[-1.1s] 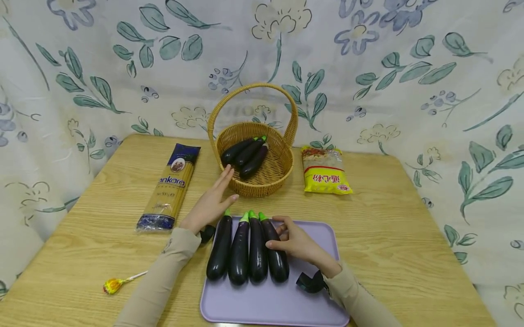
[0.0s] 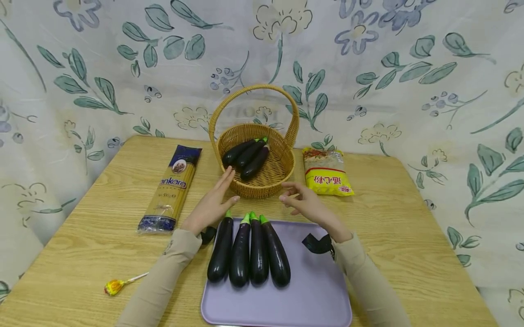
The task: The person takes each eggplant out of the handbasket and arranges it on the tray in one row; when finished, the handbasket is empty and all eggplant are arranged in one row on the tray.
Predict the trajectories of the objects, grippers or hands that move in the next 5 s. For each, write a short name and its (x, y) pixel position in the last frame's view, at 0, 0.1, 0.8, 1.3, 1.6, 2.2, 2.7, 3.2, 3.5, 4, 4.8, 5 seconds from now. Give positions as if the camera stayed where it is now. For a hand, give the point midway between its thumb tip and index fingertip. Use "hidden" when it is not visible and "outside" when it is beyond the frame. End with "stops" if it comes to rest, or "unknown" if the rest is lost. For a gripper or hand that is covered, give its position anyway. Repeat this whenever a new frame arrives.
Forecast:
right hand: (275, 192) (274, 182) (263, 152) (261, 147) (260, 149) (257, 151) (254, 153) (252, 153) (253, 152) (255, 149) (255, 140) (259, 139)

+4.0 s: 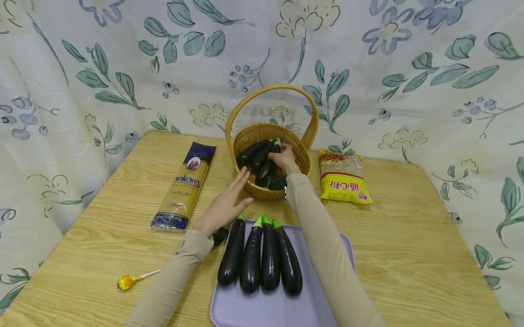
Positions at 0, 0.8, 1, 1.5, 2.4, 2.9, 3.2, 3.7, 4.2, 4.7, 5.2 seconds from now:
slender purple eggplant with pale stem: (269, 162) (269, 158) (273, 157) (283, 156) (294, 170) (300, 180) (302, 186) (305, 199) (311, 217) (313, 233) (311, 248)
right hand: (270, 150) (271, 141) (275, 140) (284, 137) (294, 150) (298, 159) (300, 165) (301, 178) (306, 194) (307, 211) (304, 225)

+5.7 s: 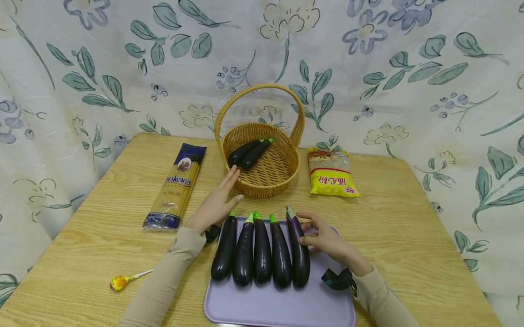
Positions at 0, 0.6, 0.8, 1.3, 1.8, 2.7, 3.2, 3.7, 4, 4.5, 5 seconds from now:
right hand: (292, 227) (292, 228) (293, 227) (296, 218) (299, 181) (282, 151) (279, 146) (273, 147) (271, 146) (265, 148) (260, 149)

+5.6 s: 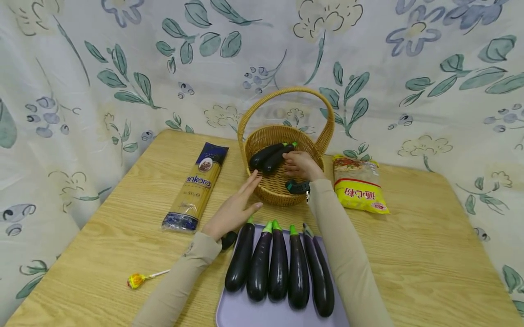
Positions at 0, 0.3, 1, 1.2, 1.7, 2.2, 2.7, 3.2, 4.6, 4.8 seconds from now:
dark eggplant with green stem: (277, 159) (277, 159) (272, 162) (271, 161) (273, 157) (274, 152) (287, 154) (295, 160) (320, 188) (320, 193)
right hand: (282, 153) (282, 150) (273, 146) (272, 146) (273, 144) (274, 138) (286, 138) (294, 142) (315, 169) (315, 173)

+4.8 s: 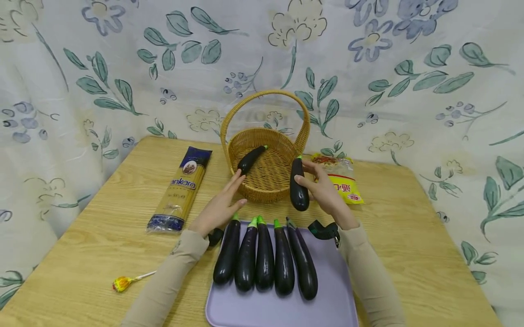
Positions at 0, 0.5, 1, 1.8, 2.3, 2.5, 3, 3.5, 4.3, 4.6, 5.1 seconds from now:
dark eggplant with green stem: (299, 184) (299, 193) (306, 208) (318, 223) (319, 230) (320, 235) (323, 252) (320, 256) (320, 260) stops
right hand: (294, 168) (294, 177) (299, 191) (311, 206) (312, 214) (313, 218) (315, 234) (312, 239) (317, 241) (321, 234) (317, 213)

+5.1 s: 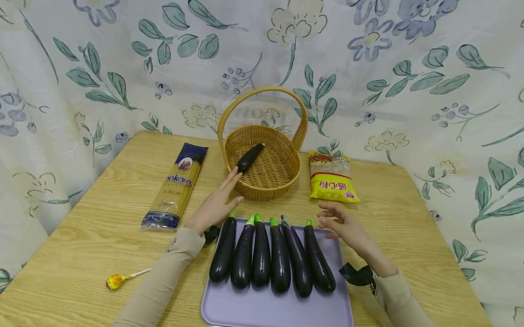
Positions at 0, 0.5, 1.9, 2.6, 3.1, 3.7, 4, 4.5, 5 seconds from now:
right hand: (315, 211) (301, 184) (276, 157) (267, 151) (261, 150) (256, 146) (252, 146) (248, 148) (243, 148)

